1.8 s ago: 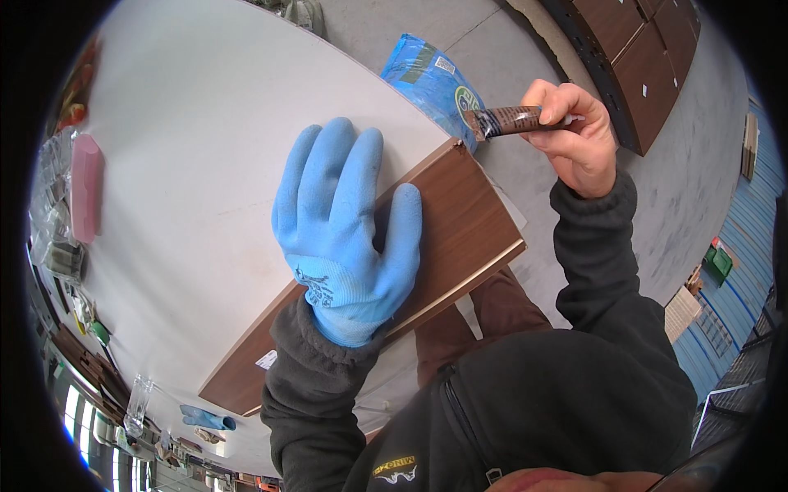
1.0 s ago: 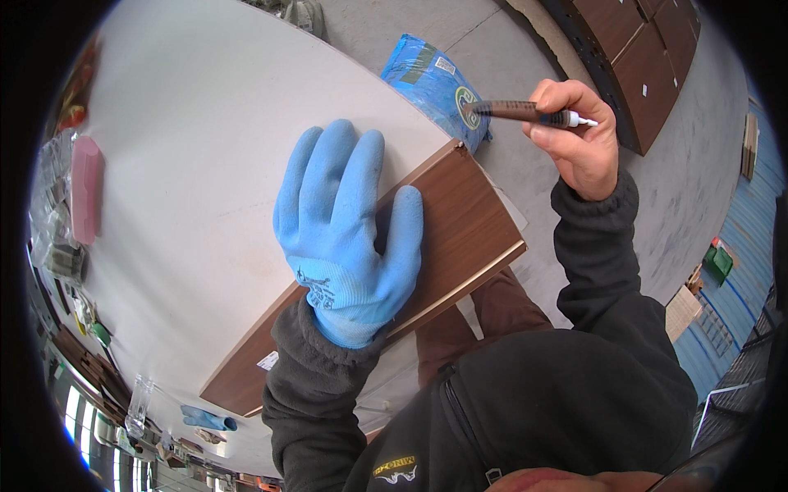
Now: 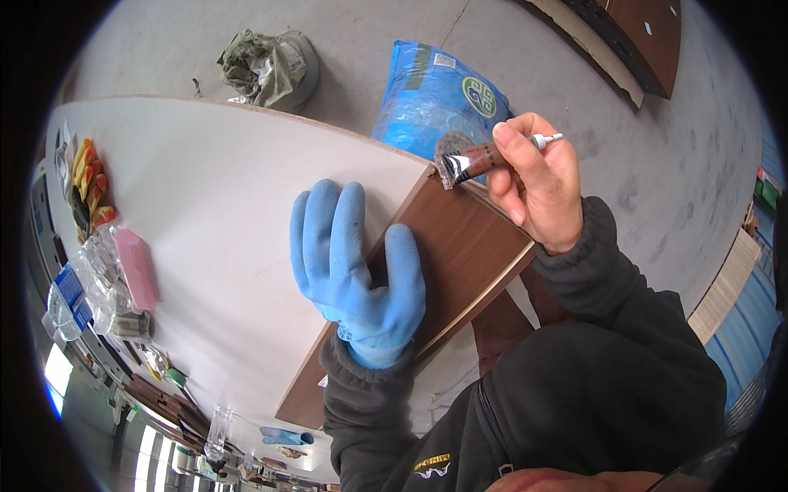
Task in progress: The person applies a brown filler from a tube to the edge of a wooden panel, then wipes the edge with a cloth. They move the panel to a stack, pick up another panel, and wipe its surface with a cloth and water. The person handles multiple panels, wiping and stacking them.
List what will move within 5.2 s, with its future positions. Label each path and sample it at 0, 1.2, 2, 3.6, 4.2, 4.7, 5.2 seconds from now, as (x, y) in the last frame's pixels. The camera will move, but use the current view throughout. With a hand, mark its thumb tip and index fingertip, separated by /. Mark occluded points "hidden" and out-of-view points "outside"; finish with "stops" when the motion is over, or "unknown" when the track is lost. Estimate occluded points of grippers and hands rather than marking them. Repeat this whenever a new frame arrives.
brown filler tube: (483, 159) (487, 157) (478, 157) (483, 154) (486, 147) (490, 138) (470, 147)
long brown wooden panel: (404, 295) (404, 297) hidden hidden (403, 297) (401, 321) (398, 328)
right hand: (497, 129)/(497, 144) (507, 145)/(500, 141) (492, 152)/(493, 142) (499, 144)/(497, 139) (507, 131)/(502, 133) (502, 124)/(503, 120) (461, 152)/(463, 125)

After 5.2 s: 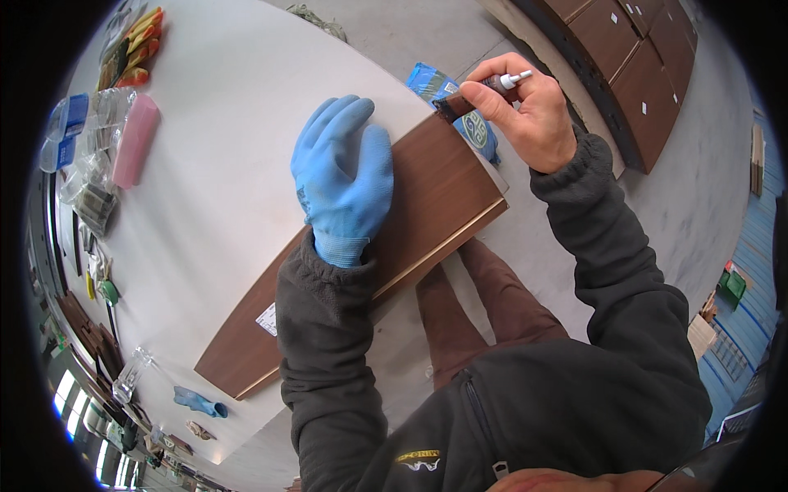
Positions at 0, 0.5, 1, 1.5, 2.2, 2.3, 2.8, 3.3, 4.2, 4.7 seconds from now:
brown filler tube: (472, 96) (470, 96) (466, 98) (493, 89) (484, 104) (478, 105) (474, 106) (472, 107) (476, 103) (472, 99)
right hand: (466, 93)/(470, 84) (457, 97)/(464, 90) (455, 101)/(462, 95) (487, 82)/(495, 76) (501, 82)/(491, 106) (498, 82)/(486, 106) (493, 83)/(479, 106) (486, 85)/(474, 107) (501, 81)/(480, 104) (492, 71)/(484, 99)

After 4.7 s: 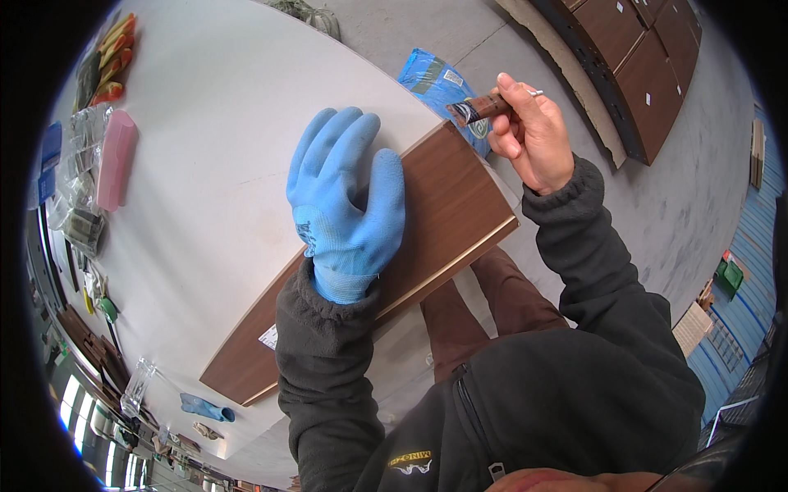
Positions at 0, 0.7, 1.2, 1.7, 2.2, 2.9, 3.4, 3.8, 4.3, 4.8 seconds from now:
brown filler tube: (485, 107) (554, 112) (487, 310) (222, 379) (100, 278) (85, 258) stops
long brown wooden panel: (361, 259) (346, 257) (315, 285) (315, 285) (315, 285) (315, 285) (315, 270) (306, 264) (308, 266) (309, 275)
right hand: (507, 74)/(496, 105) (581, 102)/(553, 102) (511, 273)/(478, 246) (302, 355)/(290, 320) (264, 348)/(265, 334) (262, 353)/(266, 343) (496, 199)/(521, 172) (476, 177)/(487, 153) (475, 167)/(489, 146) (481, 158)/(478, 151)

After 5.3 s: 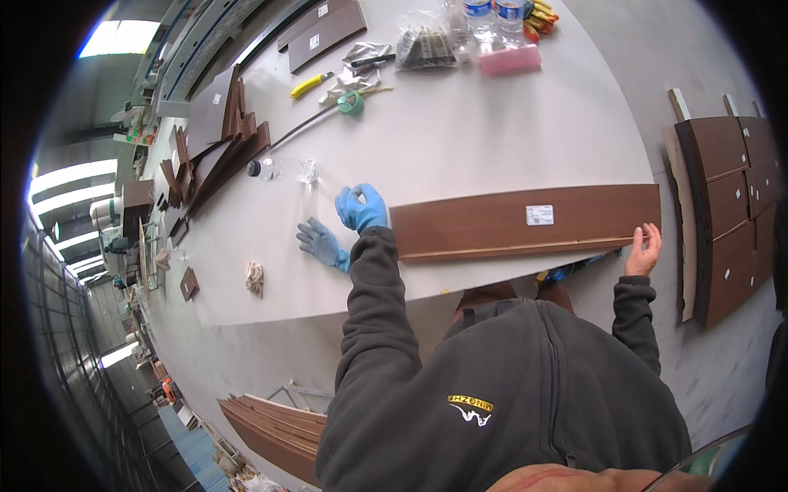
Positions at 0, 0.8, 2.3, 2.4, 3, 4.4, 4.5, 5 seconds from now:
stained off-white cloth: hidden (445, 27) (459, 10) (460, 10) outside outside outside (632, 204)
left hand: (364, 186)/(360, 190) (359, 63)/(356, 62) (454, 14)/(443, 9) (455, 14)/(443, 10) outside outside outside (623, 183)/(638, 177)
right hand: (638, 228)/(645, 224) (532, 218)/(533, 214) (501, 204)/(502, 201) (502, 202)/(502, 199) (502, 201)/(502, 198) (494, 199)/(494, 196) (494, 197)/(494, 194) (604, 218)/(612, 204)

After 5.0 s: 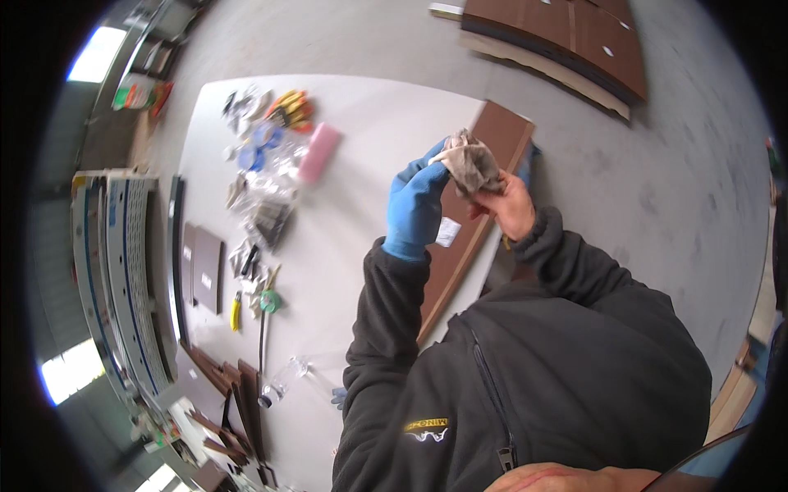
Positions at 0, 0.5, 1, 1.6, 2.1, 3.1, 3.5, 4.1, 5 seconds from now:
stained off-white cloth: (469, 164) (633, 180) (656, 181) (631, 188) (641, 158) (552, 131) (511, 124) stops
left hand: (444, 166)/(450, 143) (601, 159)/(602, 157) (632, 150)/(636, 148) (582, 157)/(590, 156) (625, 153)/(636, 153) (584, 196)/(572, 192) (549, 159)/(558, 144) (559, 158)/(571, 149) (559, 159)/(567, 148)
right hand: (470, 192)/(466, 172) (657, 201)/(655, 197) (675, 199)/(676, 199) (661, 213)/(663, 211) (649, 166)/(643, 156) (561, 129)/(549, 115) (511, 116)/(498, 108) stops

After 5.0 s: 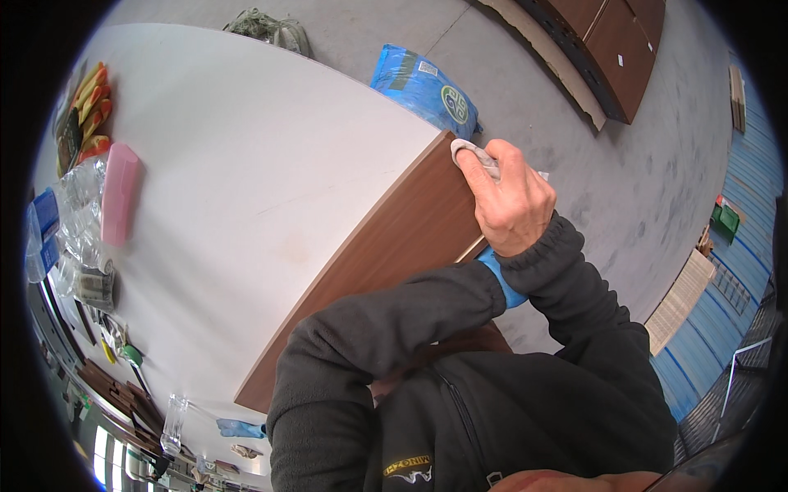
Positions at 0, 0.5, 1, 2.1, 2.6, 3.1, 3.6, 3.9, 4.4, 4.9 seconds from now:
stained off-white cloth: (478, 154) (471, 153) (516, 136) (509, 136) (470, 119) (458, 57) (546, 82) (510, 123) (513, 129) (497, 131)
left hand: (519, 221)/(539, 210) (522, 221)/(541, 214) (535, 269)/(539, 255) (525, 272)/(516, 264) (520, 274)/(516, 263) (527, 274)/(518, 258) (530, 272)/(516, 259) (528, 273)/(515, 258) (527, 274)/(516, 258) (522, 276)/(517, 257)
right hand: (486, 168)/(464, 149) (481, 169)/(460, 150) (518, 153)/(500, 126) (512, 145)/(514, 124) (491, 138)/(473, 119) (449, 136)/(448, 132) (544, 92)/(534, 86) (528, 114)/(514, 102) (533, 122)/(517, 103) (508, 144)/(491, 125)

